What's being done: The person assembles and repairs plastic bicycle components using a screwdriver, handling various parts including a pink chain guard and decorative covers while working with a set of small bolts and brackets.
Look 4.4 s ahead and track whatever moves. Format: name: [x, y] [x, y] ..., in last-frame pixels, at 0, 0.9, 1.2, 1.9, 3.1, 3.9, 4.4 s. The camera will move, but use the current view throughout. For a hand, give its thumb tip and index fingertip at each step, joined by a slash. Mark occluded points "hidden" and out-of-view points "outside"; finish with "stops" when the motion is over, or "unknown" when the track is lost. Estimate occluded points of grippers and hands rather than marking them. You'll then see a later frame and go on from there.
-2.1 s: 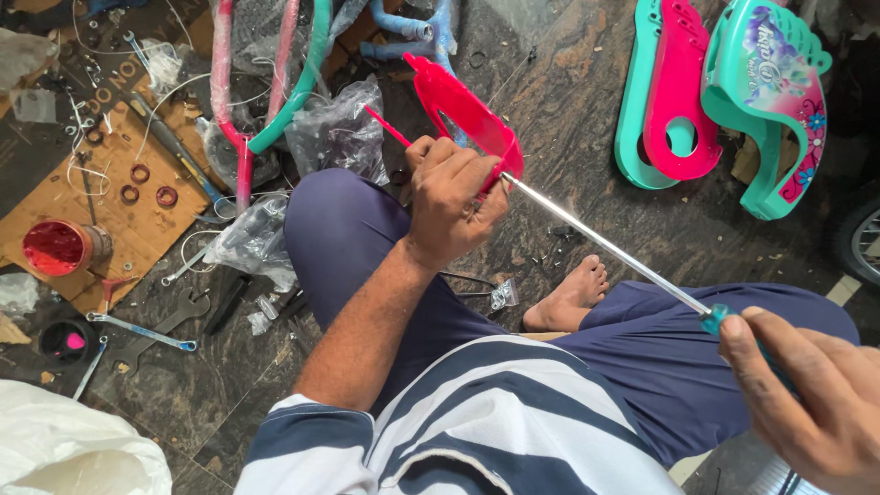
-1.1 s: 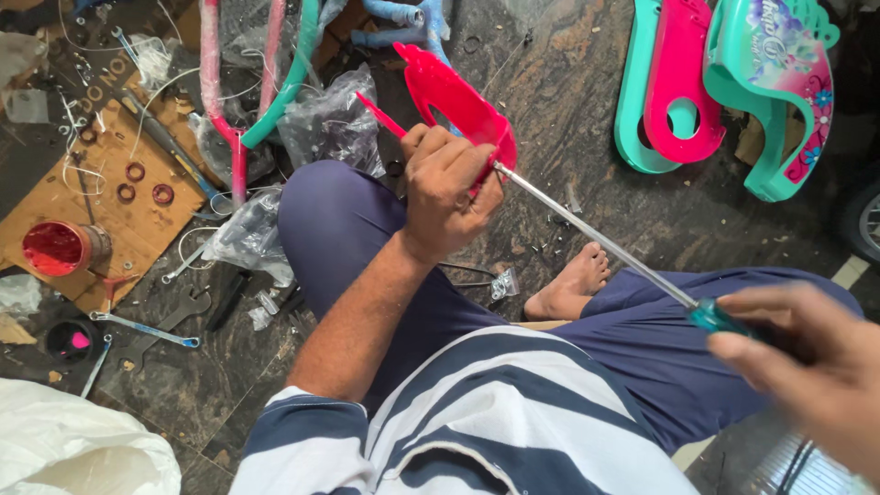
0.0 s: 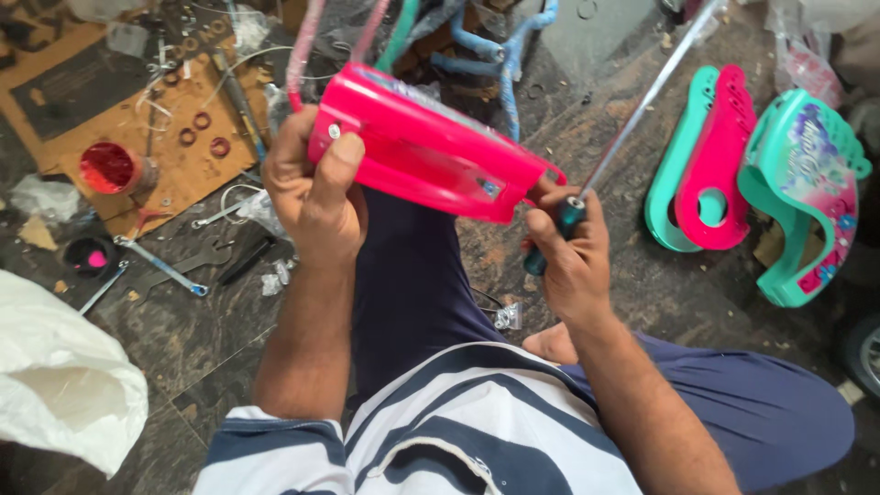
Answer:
pink chain guard with Daisy decal: [429, 144] [425, 139] [399, 107] [448, 82] [522, 133] [499, 125] [499, 126]
long screwdriver with teal handle: [626, 135] [493, 135] [609, 223] [518, 240] [518, 240] hidden hidden
small silver screw: hidden hidden hidden hidden [556, 196] [535, 182] [535, 183]
left hand: [347, 143]/[343, 126] [449, 215]/[438, 210] [414, 198]/[414, 191] [430, 146]/[423, 158] [529, 177]/[525, 172] [531, 179]/[526, 183] [531, 181]/[527, 183]
right hand: [535, 218]/[550, 208] [484, 210]/[500, 198] [582, 216]/[595, 226] [537, 279]/[548, 278] [564, 212]/[566, 204] [539, 187]/[548, 181] [540, 186]/[547, 180]

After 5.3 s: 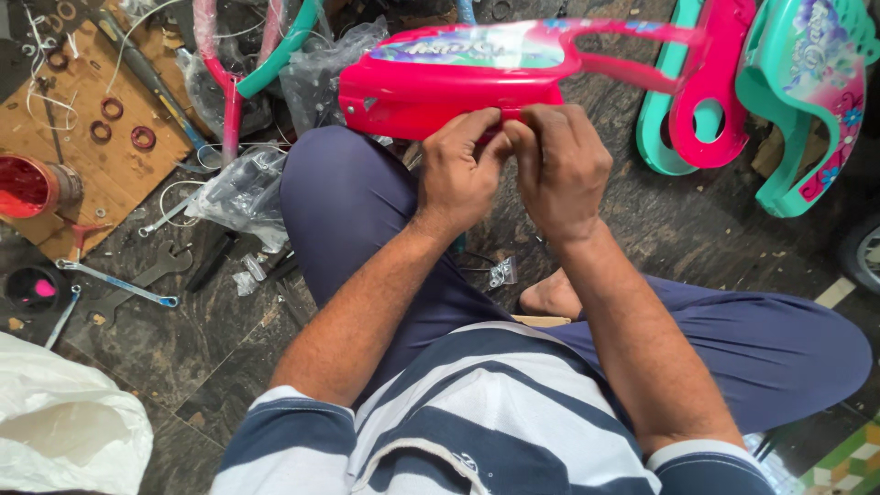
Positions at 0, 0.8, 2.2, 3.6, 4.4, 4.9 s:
pink chain guard with Daisy decal: [474, 76] [278, 115] [296, 119] [292, 101] [303, 106] [304, 103]
long screwdriver with teal handle: hidden [465, 183] [526, 277] [540, 272] [520, 275] [518, 273]
left hand: [509, 133]/[502, 112] [349, 212]/[339, 205] [383, 190]/[373, 176] [385, 182]/[377, 171] stops
right hand: [518, 123]/[531, 119] [457, 242]/[461, 222] [570, 350]/[575, 318] [586, 340]/[590, 307] [577, 349]/[582, 318] [578, 339]/[589, 308]

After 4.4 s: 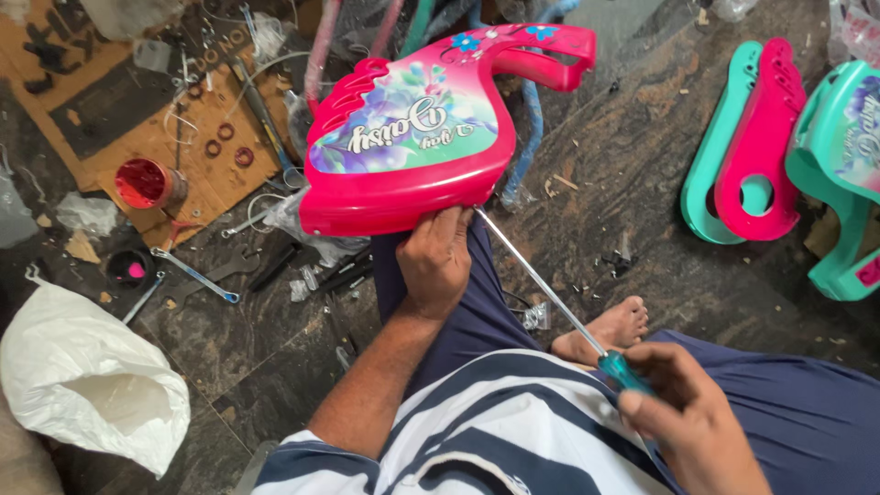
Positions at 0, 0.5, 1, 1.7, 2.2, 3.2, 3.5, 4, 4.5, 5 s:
pink chain guard with Daisy decal: [415, 138] [421, 135] [431, 138] [464, 142] [429, 131] [380, 158] [385, 150] [412, 147] [822, 215] outside
long screwdriver with teal handle: [571, 316] [570, 313] [573, 318] [576, 308] [616, 320] [557, 331] [558, 325] [564, 331] [743, 171] [859, 214]
small silver screw: [477, 208] [478, 207] [483, 209] [468, 203] [457, 198] [458, 211] [470, 212] [472, 214] [596, 256] hidden
left hand: [471, 210]/[464, 194] [469, 208]/[465, 192] [475, 210]/[470, 196] [494, 232]/[489, 240] [465, 208]/[451, 202] [467, 212]/[450, 202] [471, 219]/[457, 197] [475, 221]/[458, 199] [599, 265]/[590, 248] [597, 298]/[606, 264]
right hand: [627, 390]/[633, 362] [629, 380]/[642, 351] [625, 388]/[628, 360] [627, 365]/[623, 345] [654, 411]/[683, 381] [601, 401]/[615, 364] [615, 389]/[619, 363] [608, 388]/[604, 358] [640, 276]/[669, 257] [794, 207]/[834, 205]

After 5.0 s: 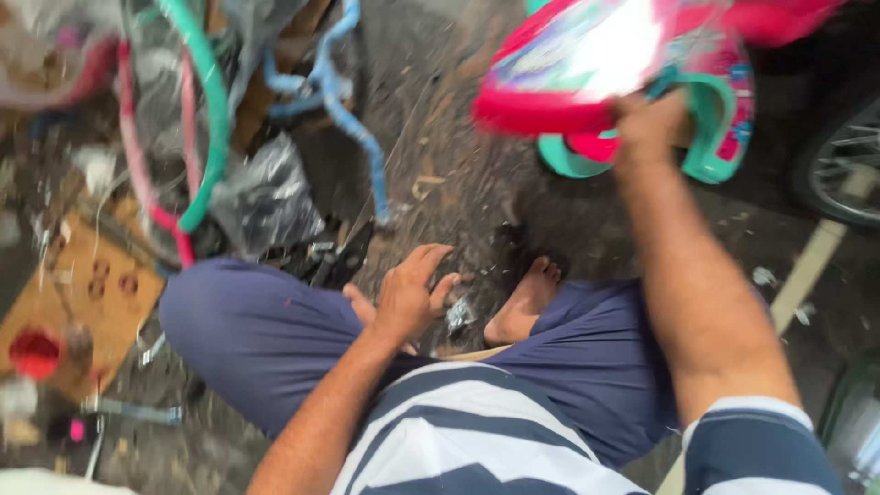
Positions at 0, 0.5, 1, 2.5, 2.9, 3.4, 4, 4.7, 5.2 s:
pink chain guard with Daisy decal: [605, 62] [578, 50] [548, 43] stops
long screwdriver with teal handle: [663, 83] [550, 140] [472, 180] [386, 182] stops
clear plastic parts bag: [265, 197] [265, 197] [265, 197] [214, 187] [259, 170] [382, 210] [375, 228] [414, 187] [371, 183]
black brake caliper bundle: [268, 203] [268, 203] [268, 203] [190, 203] [233, 205] [376, 239] [365, 251] [398, 214] [411, 225]
left hand: [455, 279]/[448, 246] [421, 338]/[409, 314] [378, 285]/[362, 264] [171, 196]/[170, 211] [191, 174]/[201, 210] [293, 235]/[262, 219] [324, 228]/[327, 235] [386, 247]/[370, 232] [393, 204]/[391, 198]
right hand: [614, 99]/[646, 80] [643, 40]/[679, 17] [464, 231]/[482, 227] [418, 261]/[418, 243] [335, 272]/[335, 210] [411, 226]/[397, 214] [386, 220]/[393, 199] [406, 190]/[415, 195] [407, 211]/[402, 215]

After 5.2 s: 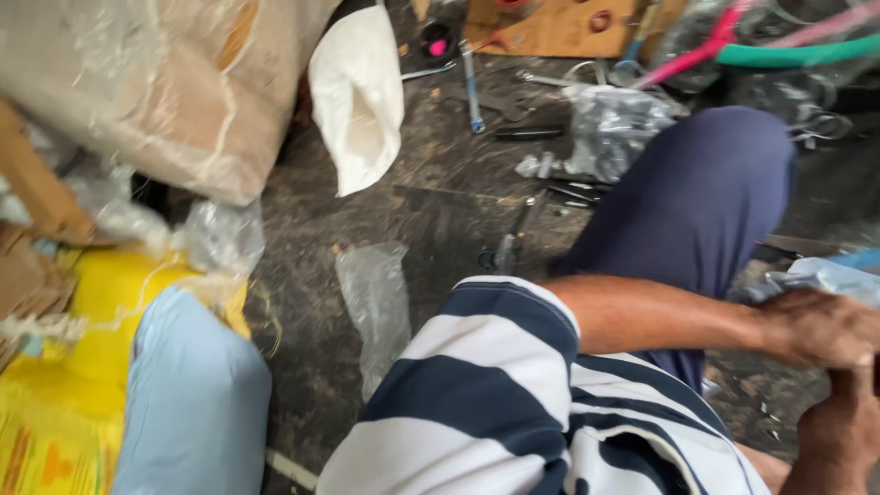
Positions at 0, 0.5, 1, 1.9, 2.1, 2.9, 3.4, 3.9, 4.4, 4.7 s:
clear plastic parts bag: [825, 279] [824, 331] [823, 384] [849, 386] [857, 391] outside [632, 206] [543, 214] [569, 173] [554, 191]
black brake caliper bundle: [830, 364] [812, 378] [795, 390] [830, 346] [839, 363] [797, 362] [772, 337] [812, 342] [795, 335] [795, 335]
clear plastic bag of black parts: [612, 131] [612, 131] [612, 131] [612, 131] [612, 131] [612, 131] [612, 131] [612, 131] [631, 129] [628, 145]
left hand: [873, 345]/[871, 337] [866, 338]/[870, 306] [798, 354]/[804, 347] outside outside/[864, 277] outside/[857, 91] [616, 187]/[609, 169] [584, 185]/[563, 179] [595, 133]/[582, 87] [582, 158]/[569, 131]
right hand: [851, 357]/[834, 348] [826, 340]/[830, 326] [870, 403]/outside [819, 353]/[803, 343] [851, 366]/[845, 340] [825, 372]/[827, 371] [772, 340]/[781, 346] [790, 363]/[857, 378] [777, 358]/[832, 354] [775, 351]/[825, 346]

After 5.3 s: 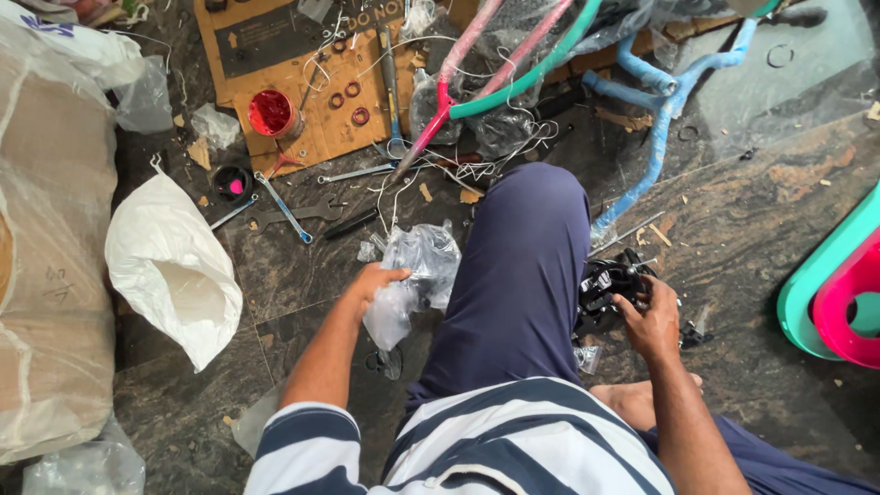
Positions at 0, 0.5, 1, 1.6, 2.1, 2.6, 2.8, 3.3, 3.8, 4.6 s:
clear plastic parts bag: [388, 316] [368, 358] [595, 397] [591, 278] [590, 380] [598, 360] [594, 356] [571, 364] [599, 367] [569, 305]
clear plastic bag of black parts: [426, 261] [418, 257] outside [791, 317] [795, 344] [785, 320] [766, 318] [710, 322] [737, 295] [754, 369]
left hand: [407, 274]/[407, 275] [397, 276]/[370, 238] [689, 357]/[685, 299] [629, 194]/[628, 202] [666, 357]/[662, 301] [658, 299]/[657, 287] [655, 298]/[650, 283] [609, 310]/[617, 305] [644, 292]/[641, 288] [634, 265]/[618, 254]
right hand: [617, 297]/[646, 275] [650, 290]/[677, 265] [806, 338]/[778, 294] [678, 323]/[684, 284] [692, 280]/[694, 277] [638, 307]/[652, 277] [631, 294]/[637, 293] [691, 300]/[699, 312] [676, 307]/[670, 295] [680, 308]/[671, 279]

